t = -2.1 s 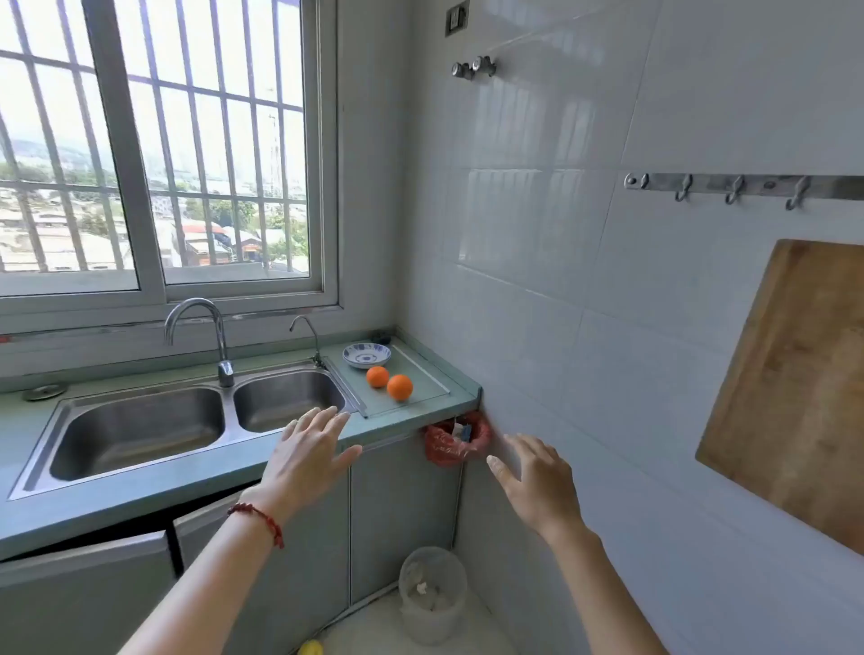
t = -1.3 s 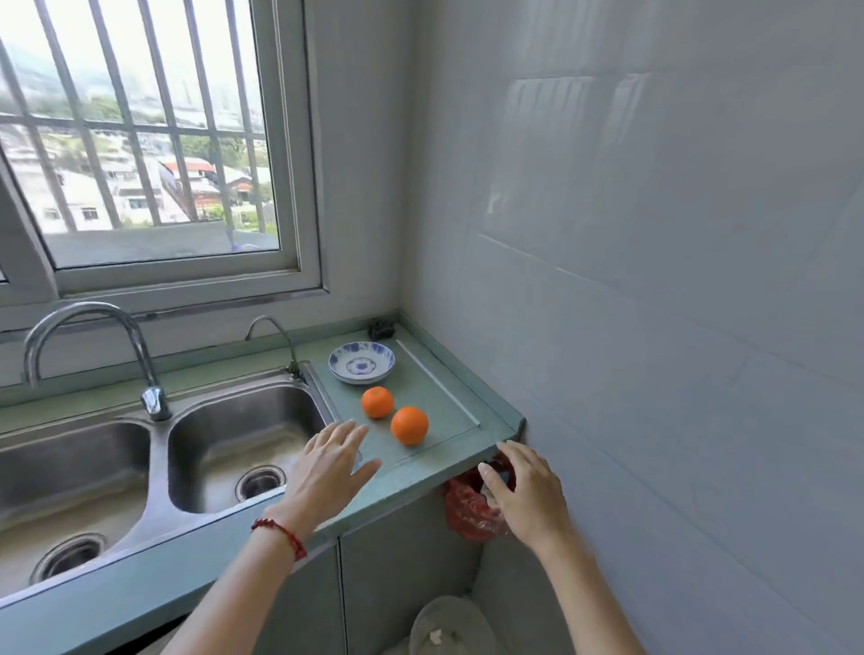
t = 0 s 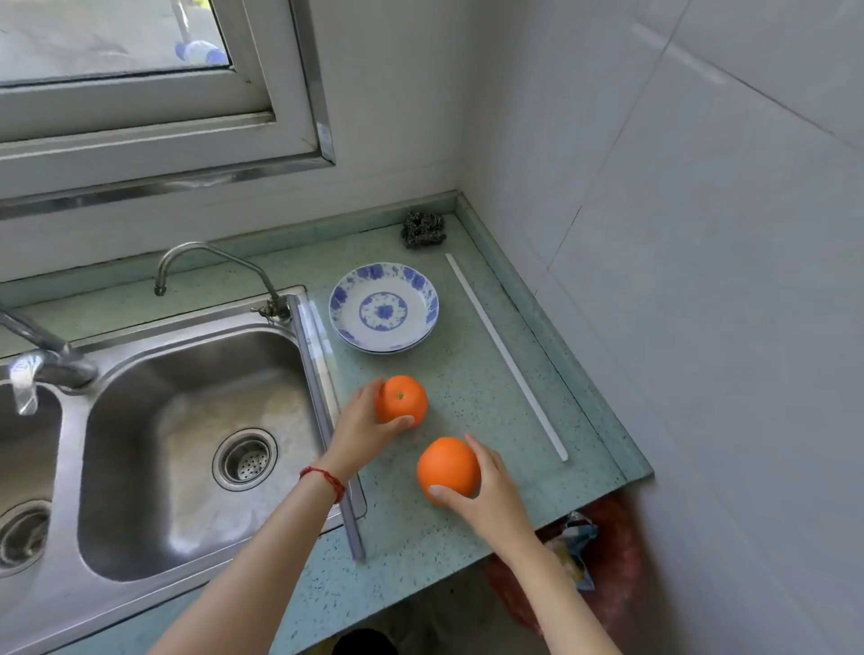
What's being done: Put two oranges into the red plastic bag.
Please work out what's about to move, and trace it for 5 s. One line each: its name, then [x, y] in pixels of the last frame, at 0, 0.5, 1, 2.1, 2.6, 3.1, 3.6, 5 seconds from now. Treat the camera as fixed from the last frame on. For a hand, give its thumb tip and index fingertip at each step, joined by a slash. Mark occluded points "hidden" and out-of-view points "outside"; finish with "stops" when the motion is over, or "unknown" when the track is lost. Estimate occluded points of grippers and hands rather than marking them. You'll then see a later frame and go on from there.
small orange with stem mark: [402, 400] [396, 408] [332, 510] hidden hidden hidden hidden hidden
larger orange: [448, 469] [453, 470] [451, 494] outside hidden hidden hidden hidden
left hand: [412, 418]/[382, 376] [409, 419]/[383, 385] [345, 517]/[303, 493] unknown
right hand: [430, 483]/[465, 427] [433, 483]/[466, 432] [435, 515]/[453, 452] outside unknown

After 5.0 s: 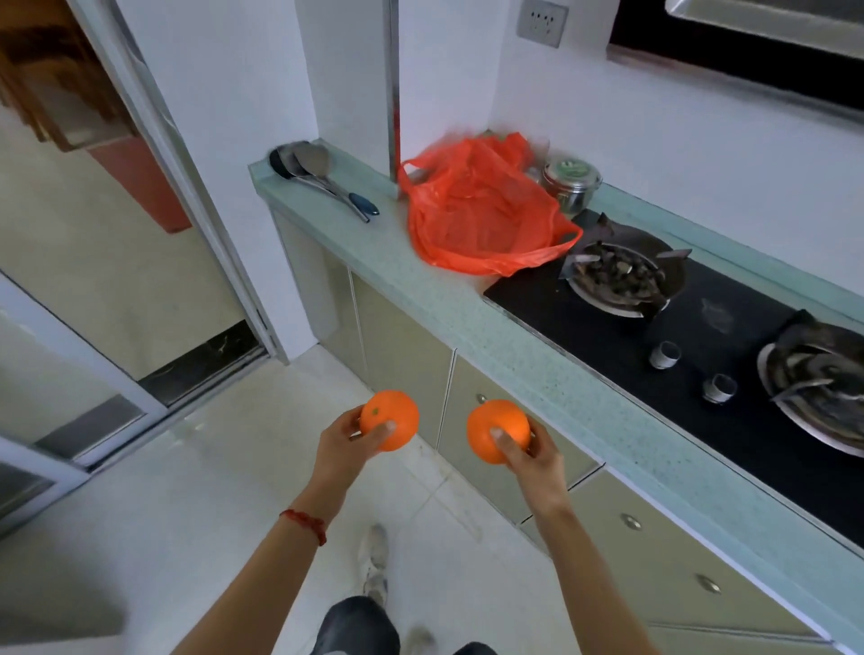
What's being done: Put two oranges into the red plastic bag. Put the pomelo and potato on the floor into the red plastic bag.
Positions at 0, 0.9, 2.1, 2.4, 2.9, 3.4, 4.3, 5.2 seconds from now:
small orange with stem mark: [389, 420] [425, 228] [475, 190] [476, 191] [485, 201] [486, 203] [486, 203] hidden
larger orange: [498, 431] [493, 247] [510, 210] [511, 209] [514, 208] [515, 209] [515, 209] hidden
left hand: [396, 422]/[378, 409] [433, 217]/[419, 226] [482, 175]/[472, 192] [484, 181]/[477, 192] [491, 191]/[479, 188] [480, 198]/[480, 188] [547, 294]/[558, 289] [528, 474]/[575, 497]
right hand: [488, 430]/[509, 410] [487, 231]/[506, 235] [503, 193]/[531, 205] [505, 190]/[531, 206] [508, 189]/[538, 206] [502, 198]/[522, 201] [573, 347]/[606, 358] [460, 538]/[458, 602]

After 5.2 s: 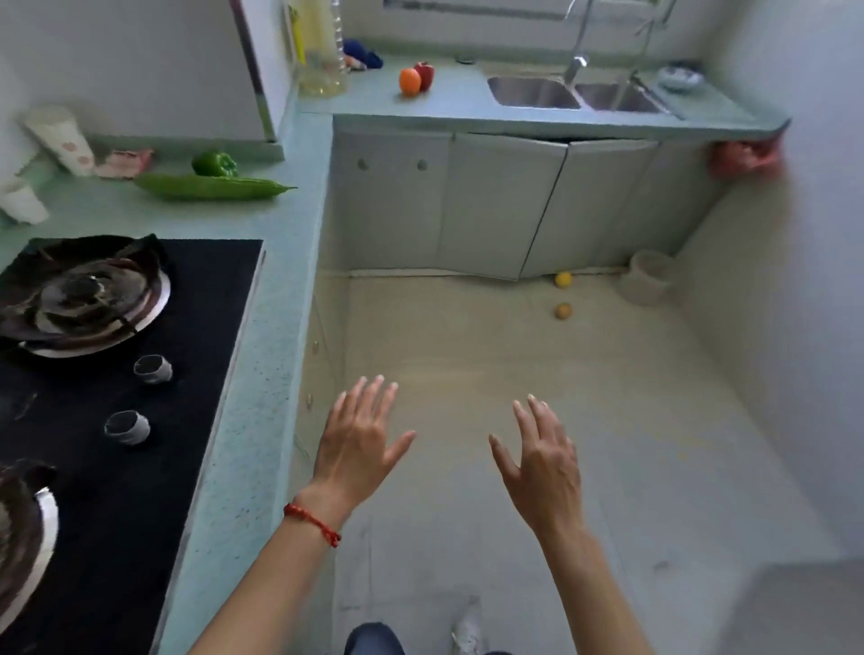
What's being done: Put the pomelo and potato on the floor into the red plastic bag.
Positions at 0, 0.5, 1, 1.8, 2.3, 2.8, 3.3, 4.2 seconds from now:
left hand: [409, 429]/[385, 397] [557, 409]/[526, 381] [622, 344]/[583, 333] [623, 218]/[603, 217] [647, 182]/[626, 184] [642, 158]/[619, 173] [627, 178]/[608, 187] [575, 265]/[569, 262]
right hand: [494, 435]/[514, 414] [647, 440]/[662, 428] [694, 378]/[702, 372] [681, 229]/[688, 234] [692, 187]/[693, 195] [670, 176]/[676, 178] [647, 196]/[653, 194] [587, 279]/[588, 274]

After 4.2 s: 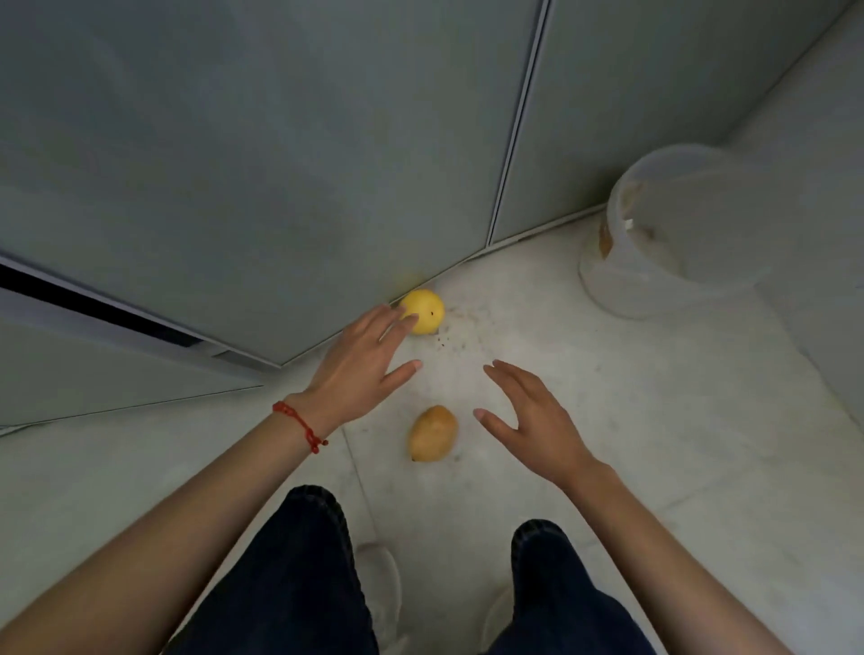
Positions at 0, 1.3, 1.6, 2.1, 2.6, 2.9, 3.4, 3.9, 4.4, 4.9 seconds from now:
yellow pomelo: [421, 311] [420, 320] [400, 364] [379, 384] [386, 388] [381, 403] [335, 405] hidden hidden hidden
potato: [433, 434] [433, 434] [433, 434] [426, 435] [473, 423] [502, 430] [630, 458] hidden hidden hidden
left hand: [419, 359]/[409, 322] [419, 342]/[412, 298] [407, 384]/[390, 340] [382, 396]/[361, 360] [391, 402]/[369, 364] [386, 420]/[361, 375] [341, 441]/[301, 349] unknown
right hand: [476, 406]/[484, 360] [455, 419]/[464, 388] [441, 417]/[456, 394] [411, 430]/[435, 402] [460, 417]/[484, 390] [490, 427]/[519, 392] [611, 449]/[669, 374] unknown

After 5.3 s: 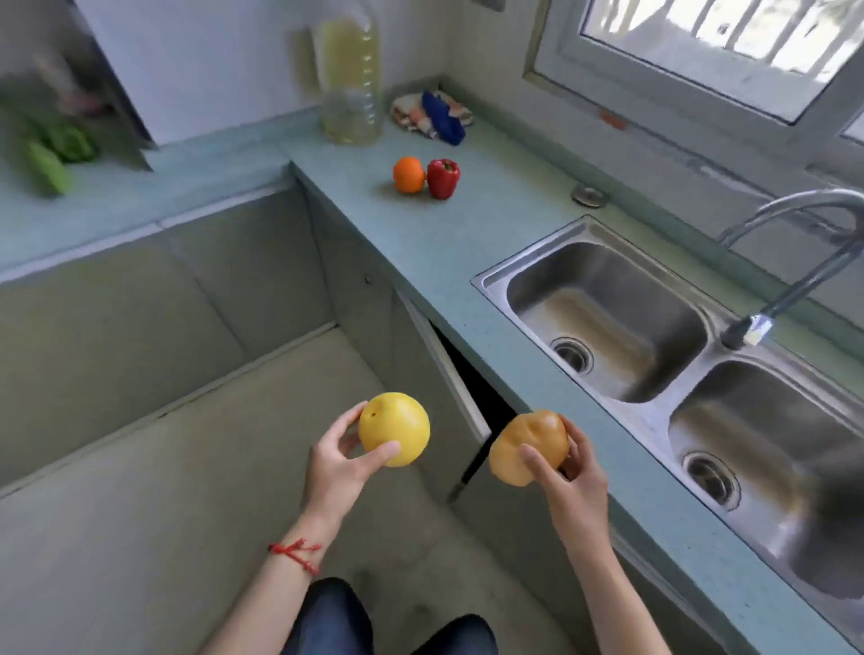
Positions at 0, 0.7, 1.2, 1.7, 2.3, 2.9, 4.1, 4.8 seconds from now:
yellow pomelo: [394, 429] outside outside outside outside outside outside outside
potato: [528, 447] [55, 578] outside outside outside outside outside outside
left hand: [400, 448]/[376, 402] outside outside outside outside outside outside outside
right hand: [518, 447]/[550, 411] [50, 592]/[50, 526] outside outside outside outside outside outside

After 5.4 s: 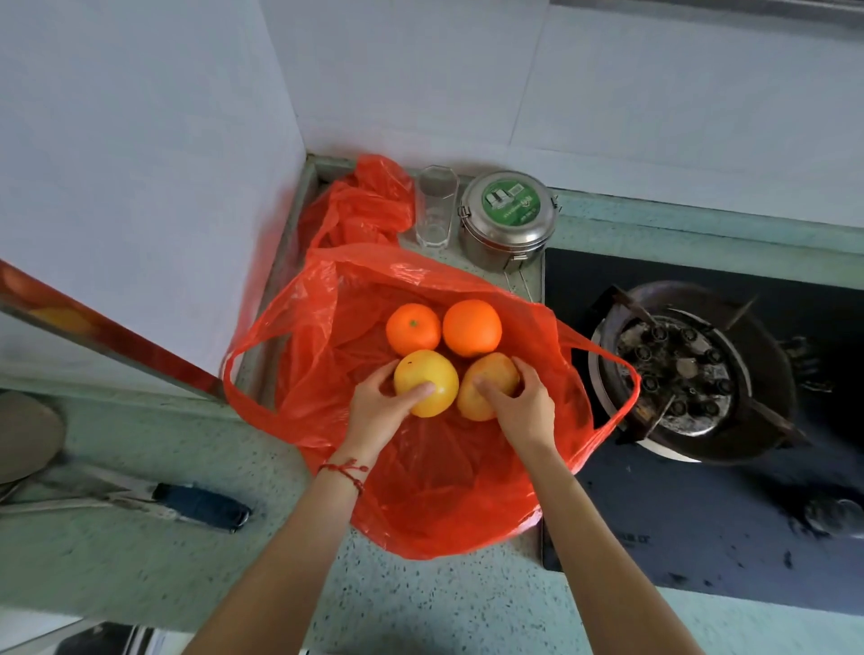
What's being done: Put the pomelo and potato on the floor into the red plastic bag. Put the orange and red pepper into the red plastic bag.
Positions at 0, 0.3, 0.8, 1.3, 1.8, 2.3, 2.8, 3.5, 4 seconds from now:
left hand: [438, 383]/[411, 362] [437, 385]/[402, 359] [462, 445]/[441, 394] [582, 602]/[575, 527] outside outside outside outside outside
right hand: [479, 377]/[515, 352] [485, 379]/[521, 349] [525, 443]/[554, 412] outside/[719, 643] outside outside outside outside outside

